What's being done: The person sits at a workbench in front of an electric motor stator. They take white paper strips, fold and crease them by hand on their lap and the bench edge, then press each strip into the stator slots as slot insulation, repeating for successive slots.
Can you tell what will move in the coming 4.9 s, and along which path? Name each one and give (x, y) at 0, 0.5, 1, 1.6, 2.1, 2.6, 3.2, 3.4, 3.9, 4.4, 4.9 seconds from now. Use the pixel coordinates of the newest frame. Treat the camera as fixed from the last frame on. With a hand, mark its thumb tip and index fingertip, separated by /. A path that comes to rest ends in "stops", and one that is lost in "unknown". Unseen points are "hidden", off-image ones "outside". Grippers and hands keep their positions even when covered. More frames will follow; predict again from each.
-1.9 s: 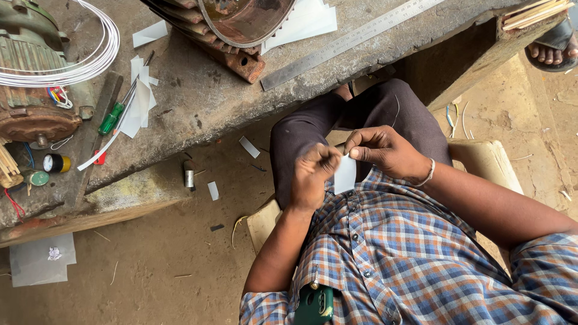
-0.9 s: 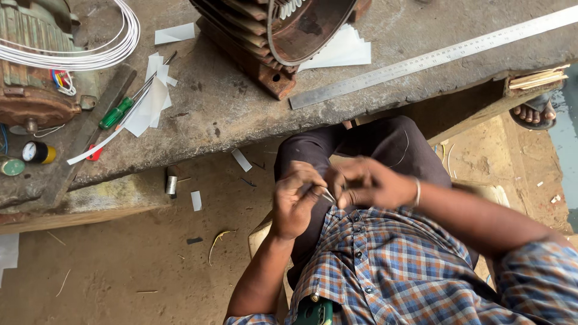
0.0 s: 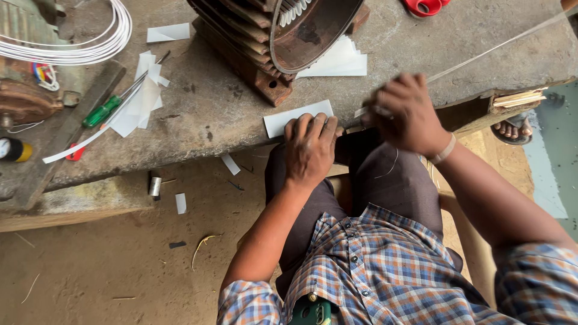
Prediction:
white paper strip: (298, 117) (309, 116) (310, 117) (354, 126) (306, 106) (313, 114) (313, 117) (313, 119) (294, 136) (334, 195) (340, 165)
long steel ruler: (483, 54) (469, 65) (464, 48) (497, 48) (487, 53) (481, 55) (473, 44) (468, 47) (484, 57) (436, 72) (436, 72)
left hand: (340, 132)/(335, 117) (332, 142)/(345, 117) (333, 138)/(337, 115) (349, 152)/(363, 140) (312, 133)/(320, 116) (353, 142)/(348, 114) (333, 139)/(348, 116) (333, 138)/(340, 114) (317, 145)/(319, 131) (320, 178)/(312, 175) (330, 178)/(318, 150)
right hand: (365, 121)/(365, 110) (351, 113)/(340, 100) (345, 102)/(335, 89) (362, 88)/(360, 77) (361, 88)/(362, 81) (356, 104)/(345, 92) (345, 98)/(339, 87) (345, 103)/(337, 89) (336, 113)/(326, 96) (329, 167)/(323, 167) (335, 191)/(330, 155)

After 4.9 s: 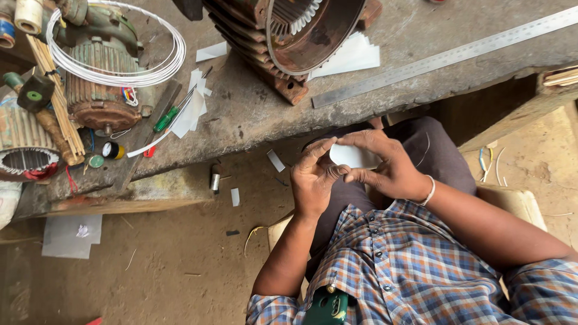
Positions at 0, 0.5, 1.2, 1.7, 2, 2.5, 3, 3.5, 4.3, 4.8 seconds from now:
white paper strip: (353, 156) (331, 154) (297, 35) hidden hidden hidden (286, 47) (284, 45) hidden hidden
left hand: (345, 168)/(333, 143) (320, 165)/(308, 140) (333, 155)/(333, 142) (330, 155)/(330, 145) (330, 156)/(330, 146) (334, 153)/(331, 150) (334, 158)/(330, 152) (335, 162)/(330, 156) (340, 153)/(340, 145) (347, 155)/(344, 144)
right hand: (346, 180)/(341, 146) (328, 163)/(327, 136) (301, 38)/(305, 41) (289, 42)/(298, 28) (289, 45)/(296, 37) (282, 52)/(295, 54) (293, 60)/(303, 44) (290, 53)/(296, 17) (356, 73)/(358, 58) (374, 86)/(376, 75)

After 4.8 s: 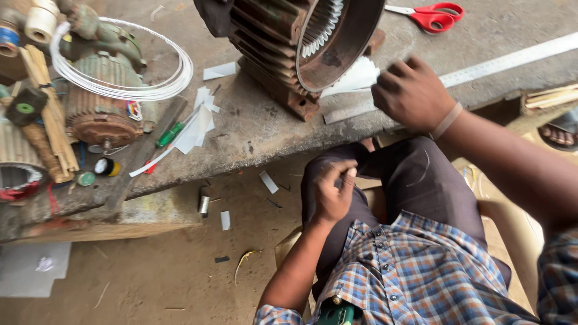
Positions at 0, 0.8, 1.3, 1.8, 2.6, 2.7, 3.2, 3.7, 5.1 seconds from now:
white paper strip: (354, 83) (375, 190) (371, 207) (377, 210) (369, 201) (367, 203) (367, 205) (365, 201) (374, 205)
left hand: (354, 171)/(351, 160) (358, 180)/(345, 151) (363, 176)/(360, 169) (365, 181)/(365, 174) (364, 185)/(362, 182) (361, 185)/(362, 182) (362, 181)/(365, 180) (365, 184)/(366, 184) (351, 183)/(351, 167)
right hand: (379, 105)/(380, 96) (367, 175)/(363, 154) (376, 179)/(374, 176) (377, 184)/(372, 176) (374, 182)/(373, 181) (373, 182)/(371, 182) (377, 181)/(371, 181) (376, 185)/(373, 185) (379, 181)/(373, 168)

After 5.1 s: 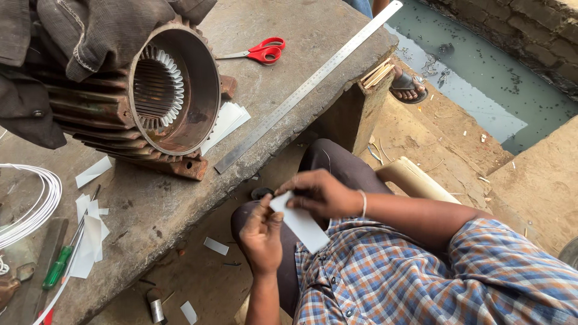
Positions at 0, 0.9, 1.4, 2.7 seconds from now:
left hand: (274, 213)/(267, 199) (285, 212)/(280, 209) (288, 211)/(284, 208) (287, 211)/(289, 208)
right hand: (292, 200)/(282, 191) (296, 208)/(290, 205) (293, 203)/(292, 204) (297, 197)/(293, 197)

